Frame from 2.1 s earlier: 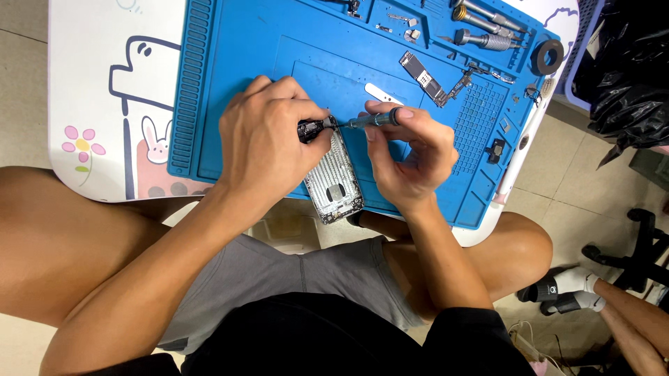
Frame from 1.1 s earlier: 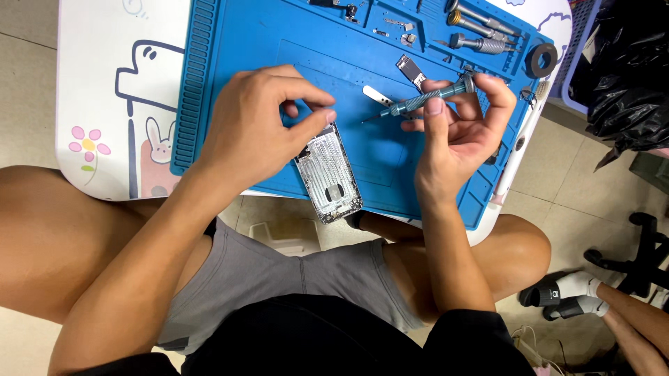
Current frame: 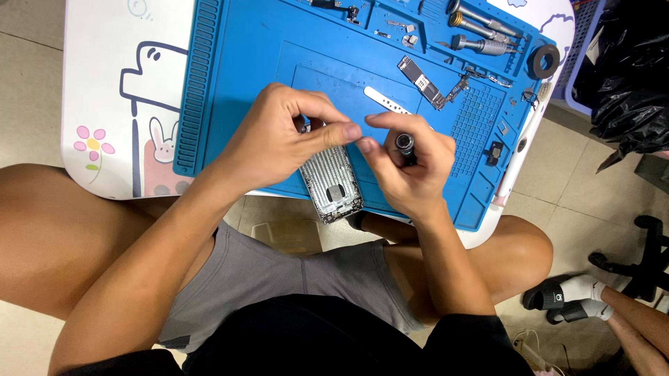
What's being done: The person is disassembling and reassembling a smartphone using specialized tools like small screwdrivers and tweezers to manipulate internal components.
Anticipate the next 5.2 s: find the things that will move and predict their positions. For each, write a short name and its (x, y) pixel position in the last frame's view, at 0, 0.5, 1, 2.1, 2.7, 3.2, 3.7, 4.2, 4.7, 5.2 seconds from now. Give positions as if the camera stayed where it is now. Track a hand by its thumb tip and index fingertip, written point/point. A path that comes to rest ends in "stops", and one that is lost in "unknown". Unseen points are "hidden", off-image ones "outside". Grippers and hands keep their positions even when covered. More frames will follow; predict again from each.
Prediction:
silver phone housing: (329, 175) (329, 175) (332, 174) (329, 177) (327, 173) (328, 173) (327, 173) (326, 175) (337, 185) (341, 188)
blue-gray precision screwdriver: (406, 147) (392, 150) (494, 124) (339, 114) (467, 131) (461, 161) (468, 158) (473, 162) (452, 188) (480, 159)
left hand: (359, 124)/(354, 135) (362, 133)/(355, 140) (340, 138)/(344, 111) (321, 151)/(309, 129) (321, 147)/(322, 117) (320, 144)/(323, 119) (319, 145)/(321, 118) (322, 140)/(326, 121) (355, 146)/(350, 143) (350, 201)/(377, 158)
right hand: (370, 134)/(377, 118) (356, 130)/(359, 132) (461, 113)/(467, 118) (346, 113)/(333, 104) (460, 139)/(451, 127) (467, 168)/(458, 152) (472, 161)/(460, 147) (472, 163)/(462, 150) (439, 170)/(435, 160) (448, 159)/(443, 153)

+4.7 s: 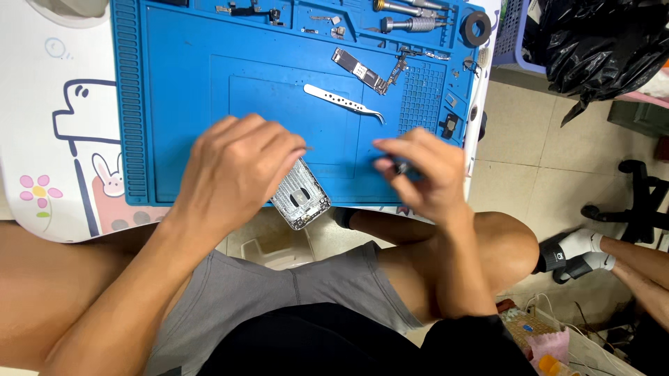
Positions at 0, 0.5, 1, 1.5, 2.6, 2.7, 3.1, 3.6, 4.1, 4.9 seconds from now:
silver phone housing: (291, 186) (295, 187) (284, 189) (296, 174) (290, 148) (291, 149) (296, 146) (304, 137) stops
blue-gray precision screwdriver: (402, 167) (423, 133) (436, 123) (510, 106) (497, 120) (504, 117) (460, 135) (401, 158) (370, 178) (354, 186)
black loudspeaker module: (450, 125) (450, 125) (450, 125) (450, 125) (466, 122) (461, 116) (403, 135) (343, 163) (327, 179) (334, 191)
small black rectangular component: hidden (389, 120) (407, 119) stops
left hand: (298, 144)/(292, 142) (306, 198)/(321, 151) (264, 210)/(296, 158) (294, 209)/(283, 155) (299, 181)/(271, 106) (293, 203)/(275, 114) (288, 201)/(282, 121) (325, 188)/(315, 140) (321, 167)/(330, 152) (310, 177)/(311, 170)
right hand: (387, 151)/(381, 143) (394, 139)/(386, 134) (430, 127)/(417, 116) (481, 97)/(482, 87) (482, 133)/(489, 144) (474, 125)/(473, 116) (413, 144)/(416, 121) (354, 176)/(356, 158) (334, 181)/(327, 172) (335, 196)/(329, 186)

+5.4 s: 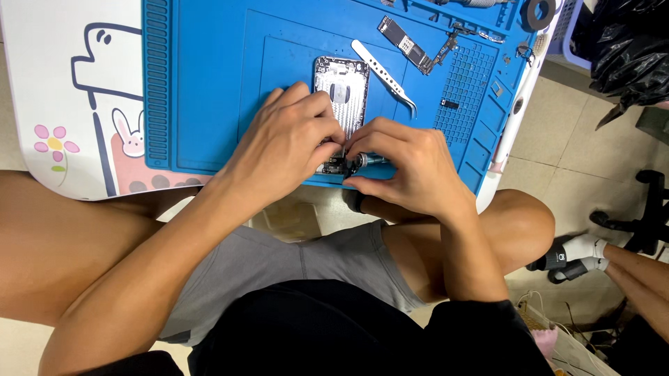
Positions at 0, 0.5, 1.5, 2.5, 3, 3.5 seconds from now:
blue-gray precision screwdriver: (368, 160) (365, 161) (373, 149) (384, 145) (381, 143) (374, 146)
left hand: (334, 145)/(333, 148) (331, 143)/(325, 145) (331, 146)/(323, 145) (351, 158)/(348, 138) stops
right hand: (345, 176)/(347, 157) (351, 168)/(350, 156) (353, 154)/(353, 145) (362, 149)/(361, 147) (369, 149)/(361, 144) (352, 159)/(355, 143)

